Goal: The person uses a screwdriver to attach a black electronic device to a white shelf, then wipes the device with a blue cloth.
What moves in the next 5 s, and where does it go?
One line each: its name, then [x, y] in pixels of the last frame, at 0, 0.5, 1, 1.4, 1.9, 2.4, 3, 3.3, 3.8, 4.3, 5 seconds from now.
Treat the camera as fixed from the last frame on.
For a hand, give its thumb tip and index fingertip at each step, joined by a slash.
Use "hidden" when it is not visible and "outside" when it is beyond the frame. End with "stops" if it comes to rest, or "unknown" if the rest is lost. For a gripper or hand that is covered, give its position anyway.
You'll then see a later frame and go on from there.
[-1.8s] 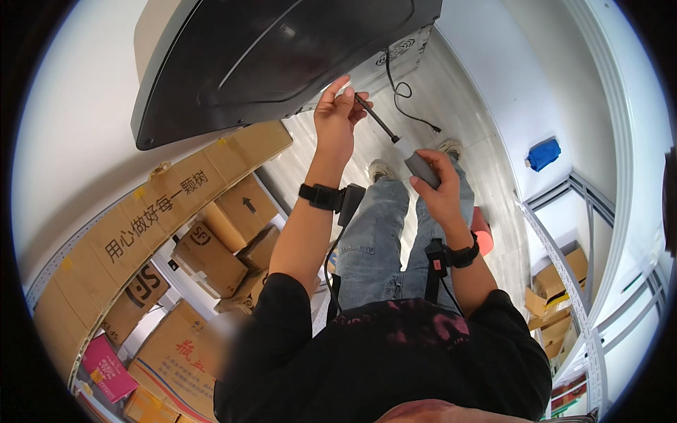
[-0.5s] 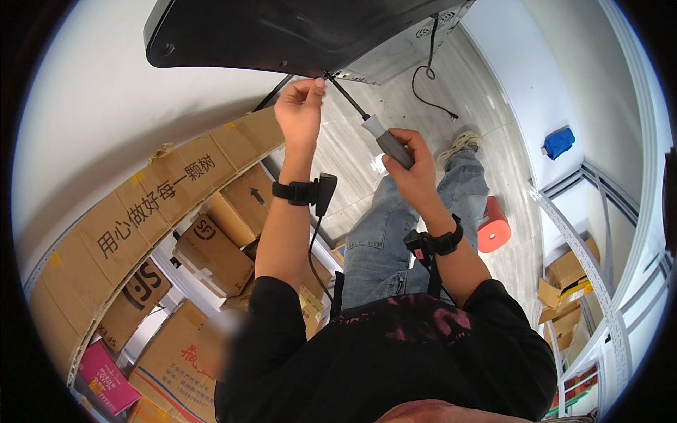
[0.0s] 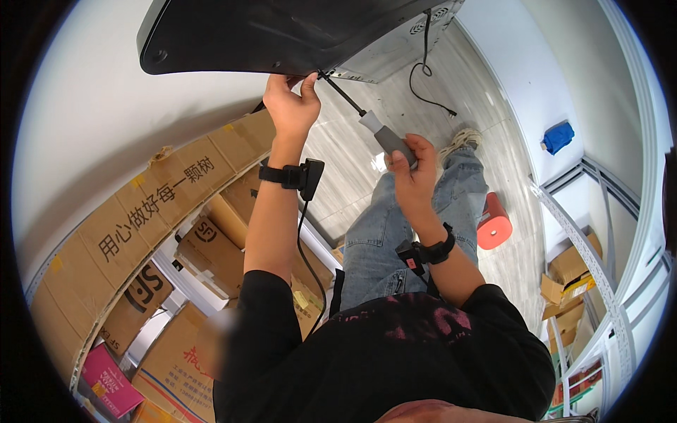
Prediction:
gray-handled screwdriver: [379, 130] [378, 129] [378, 127] [376, 128] [369, 132] [372, 131] [367, 134] [381, 139] [532, 146] [626, 157] [632, 126]
left hand: [312, 73]/[300, 65] [312, 73]/[299, 66] [313, 72]/[297, 65] [313, 73]/[297, 65] [314, 72]/[298, 64] [315, 71]/[298, 64] [313, 72]/[296, 65] [309, 74]/[292, 66] [380, 104]/[372, 101] unknown
right hand: [387, 156]/[407, 135] [398, 148]/[412, 133] [395, 150]/[411, 135] [391, 151]/[404, 137] [384, 153]/[396, 139] [393, 145]/[397, 138] [393, 145]/[382, 158] [407, 150]/[392, 168] [541, 175]/[546, 163] [627, 186]/[629, 171] [637, 160]/[636, 139]

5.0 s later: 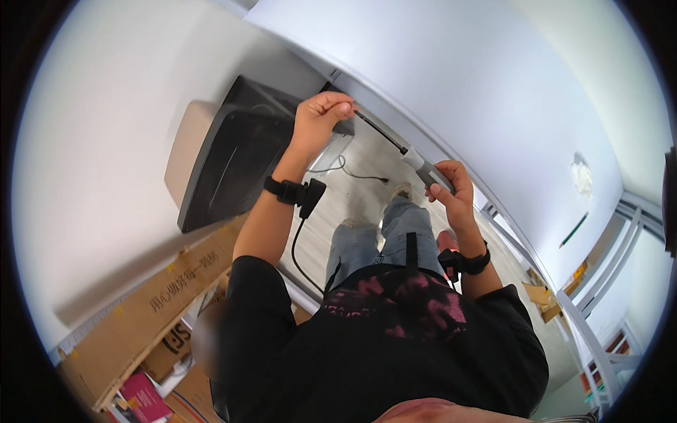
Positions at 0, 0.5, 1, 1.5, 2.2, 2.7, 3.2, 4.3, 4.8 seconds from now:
gray-handled screwdriver: [419, 164] [340, 200] [294, 242] [274, 236] [267, 234] [268, 233] [266, 233] [264, 237] [278, 235]
small black screw: [353, 110] [262, 189] [254, 227] [241, 206] hidden hidden hidden hidden hidden
left hand: [345, 102]/[349, 99] [259, 190]/[261, 185] [252, 227]/[254, 223] [237, 204]/[240, 204] [240, 206]/[228, 202] [237, 202]/[227, 198] stops
right hand: [432, 186]/[435, 168] [357, 213]/[357, 193] [307, 252]/[304, 237] [281, 249]/[285, 238] [273, 247]/[278, 236] [278, 245]/[290, 232] [279, 244]/[288, 232] [270, 251]/[279, 244] [287, 249]/[293, 243]

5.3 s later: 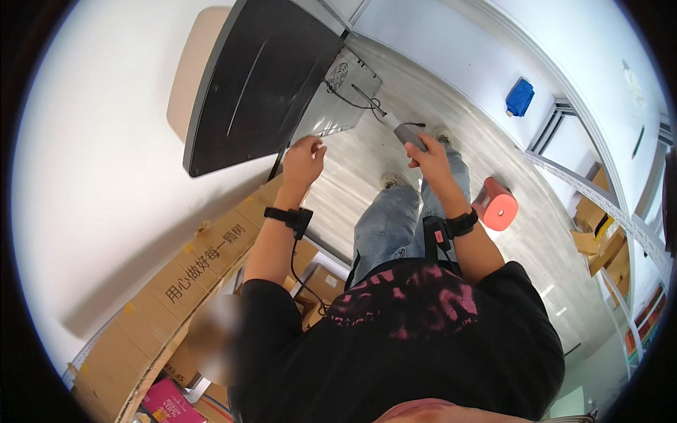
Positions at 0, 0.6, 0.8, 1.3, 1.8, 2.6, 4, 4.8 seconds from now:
gray-handled screwdriver: [398, 127] [392, 93] [384, 87] [378, 81] [381, 70] [383, 69] [381, 72] [461, 94]
left hand: [324, 146]/[318, 141] [321, 53]/[311, 46] [322, 54]/[312, 47] [324, 53]/[314, 48] [324, 53]/[314, 47] [324, 53]/[317, 49] [326, 49]/[318, 50] [329, 50]/[321, 46]
right hand: [406, 143]/[407, 139] [402, 110]/[404, 106] [395, 104]/[396, 100] [388, 97]/[391, 94] [394, 88]/[402, 76] [396, 82]/[409, 74] [396, 83]/[399, 88] [478, 105]/[477, 109]

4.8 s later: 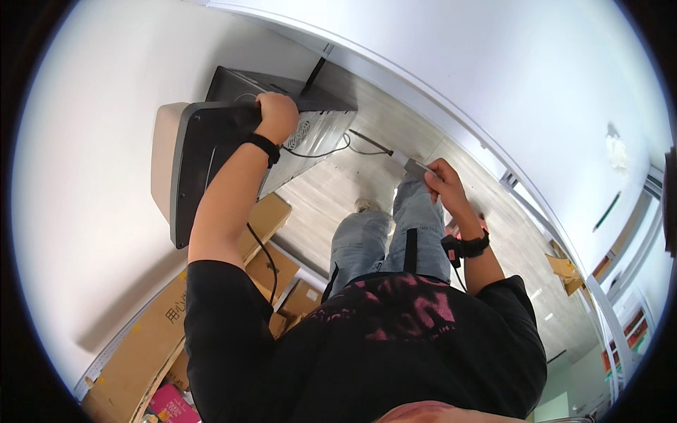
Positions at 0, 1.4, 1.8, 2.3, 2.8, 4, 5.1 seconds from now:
gray-handled screwdriver: [407, 163] [553, 119] [560, 132] [556, 165] hidden hidden hidden
blue cloth: hidden hidden [491, 138] [491, 138] [491, 138] [383, 112] [274, 164]
left hand: [286, 113]/[279, 108] [540, 133]/[524, 130] [447, 163]/[446, 160] [407, 164]/[409, 163] [417, 134]/[418, 135] [337, 157]/[336, 154] [242, 194]/[218, 202]
right hand: [425, 173]/[426, 173] [542, 151]/[545, 158] [546, 153]/[562, 157] [520, 203]/[532, 210] [487, 136]/[492, 134] [399, 109]/[394, 91] [299, 149]/[275, 158]

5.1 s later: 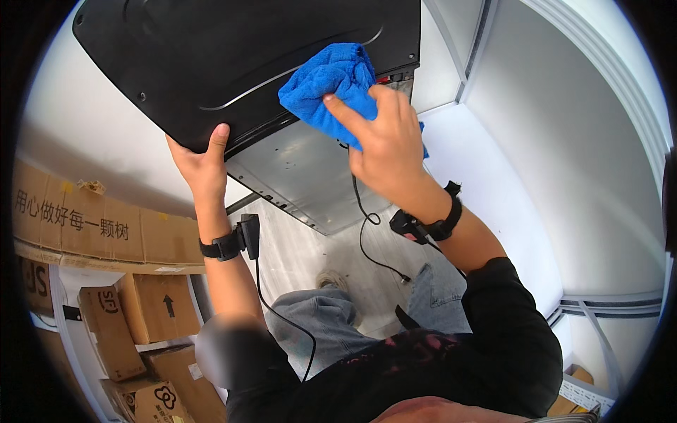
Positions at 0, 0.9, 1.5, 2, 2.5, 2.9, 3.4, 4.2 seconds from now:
blue cloth: [336, 90] [386, 83] [356, 79] [396, 84] [392, 87] [387, 88] [391, 93] [303, 88]
left hand: [222, 120]/[180, 106] [221, 122]/[181, 105] [220, 121]/[179, 104] [222, 121]/[181, 104] [222, 121]/[181, 105] [221, 120]/[180, 104] [225, 119]/[185, 105] [229, 119]/[194, 105]
right hand: [369, 130]/[334, 99] [404, 121]/[383, 86] [381, 121]/[354, 86] [415, 119]/[396, 84] [406, 122]/[394, 78] [397, 124]/[392, 74] [405, 126]/[414, 50] [350, 122]/[310, 58]

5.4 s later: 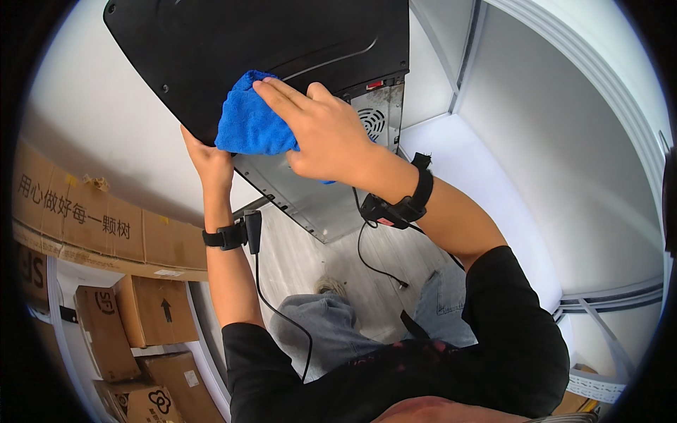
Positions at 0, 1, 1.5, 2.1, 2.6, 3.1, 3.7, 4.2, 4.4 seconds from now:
blue cloth: [257, 118] [392, 108] [363, 99] [226, 130] [137, 18] outside outside [191, 46] [231, 96]
left hand: [232, 118]/[196, 101] [228, 117]/[195, 101] [230, 117]/[204, 105] [246, 134]/[211, 103] [243, 130]/[213, 103] [242, 130]/[214, 107] [239, 130]/[207, 105] stops
right hand: [303, 140]/[269, 83] [406, 106]/[412, 61] [383, 95]/[368, 51] [265, 124]/[215, 118] unknown

